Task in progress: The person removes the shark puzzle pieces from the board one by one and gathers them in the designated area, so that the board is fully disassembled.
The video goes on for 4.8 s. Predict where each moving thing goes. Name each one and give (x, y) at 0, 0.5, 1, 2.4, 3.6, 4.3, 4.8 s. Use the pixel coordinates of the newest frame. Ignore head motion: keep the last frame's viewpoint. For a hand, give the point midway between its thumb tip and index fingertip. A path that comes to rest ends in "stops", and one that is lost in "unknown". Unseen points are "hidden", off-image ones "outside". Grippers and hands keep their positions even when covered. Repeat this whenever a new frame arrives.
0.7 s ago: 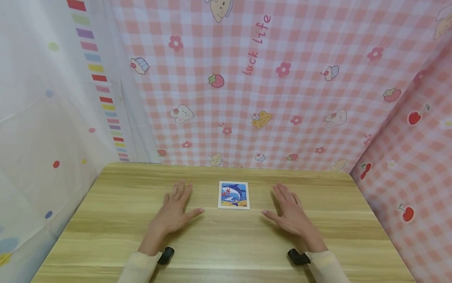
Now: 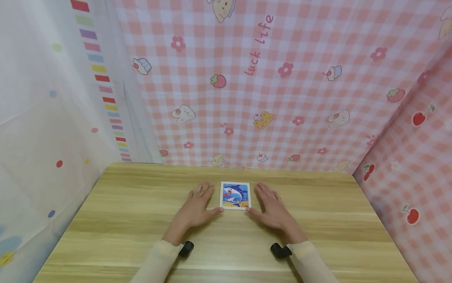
white-framed shark puzzle board: (235, 196) (235, 195) (235, 195) (236, 208) (237, 223) (237, 230) (236, 229)
left hand: (218, 193) (225, 191) (227, 193) (227, 206) unknown
right hand: (249, 194) (242, 193) (242, 193) (243, 206) (244, 221) (244, 227) (245, 225)

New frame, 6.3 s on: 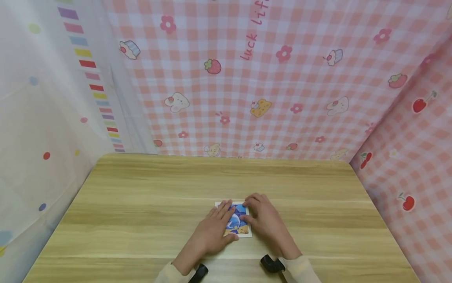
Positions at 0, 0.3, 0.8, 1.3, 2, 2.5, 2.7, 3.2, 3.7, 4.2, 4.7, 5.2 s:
light blue puzzle piece: (241, 209) (242, 209) (242, 209) (242, 209) (247, 206) (265, 203) (272, 203) (285, 203) (293, 205) stops
right hand: (240, 208) (240, 208) (241, 207) (242, 206) (247, 203) (264, 200) (271, 199) (284, 199) (292, 201) (292, 201) (292, 199) (278, 198)

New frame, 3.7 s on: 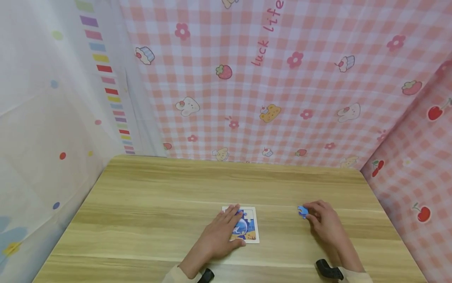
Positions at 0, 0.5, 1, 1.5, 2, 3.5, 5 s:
right hand: (300, 207) (301, 207) (301, 206) (287, 204) (266, 206) (240, 211) (241, 210)

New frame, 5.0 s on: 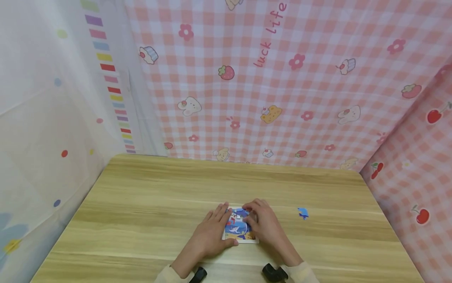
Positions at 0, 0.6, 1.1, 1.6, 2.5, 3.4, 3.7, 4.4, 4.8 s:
dark blue puzzle piece: (241, 212) (255, 211) (268, 208) (280, 206) (290, 210) stops
right hand: (241, 210) (254, 208) (268, 205) (280, 204) (288, 207) (288, 208) (287, 207) (274, 205) (263, 207)

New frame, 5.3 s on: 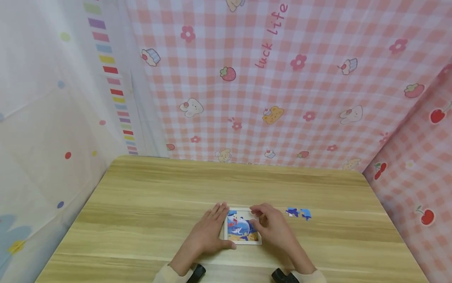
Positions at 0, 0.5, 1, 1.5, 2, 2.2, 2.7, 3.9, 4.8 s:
blue and white puzzle piece: (232, 215) (232, 215) (232, 215) (232, 215) (232, 214) (232, 214) (232, 213) (234, 213) (253, 209)
right hand: (249, 212) (238, 213) (235, 214) (234, 213) (233, 212) (233, 211) (233, 211) (234, 211) (253, 205)

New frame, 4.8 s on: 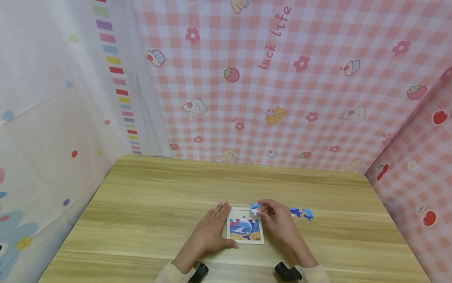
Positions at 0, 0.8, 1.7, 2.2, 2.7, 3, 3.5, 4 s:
blue and white puzzle piece: (256, 209) (277, 208) (282, 210) stops
right hand: (256, 205) (276, 204) (280, 206) (280, 205) (279, 203) (272, 204) (259, 213) (255, 221)

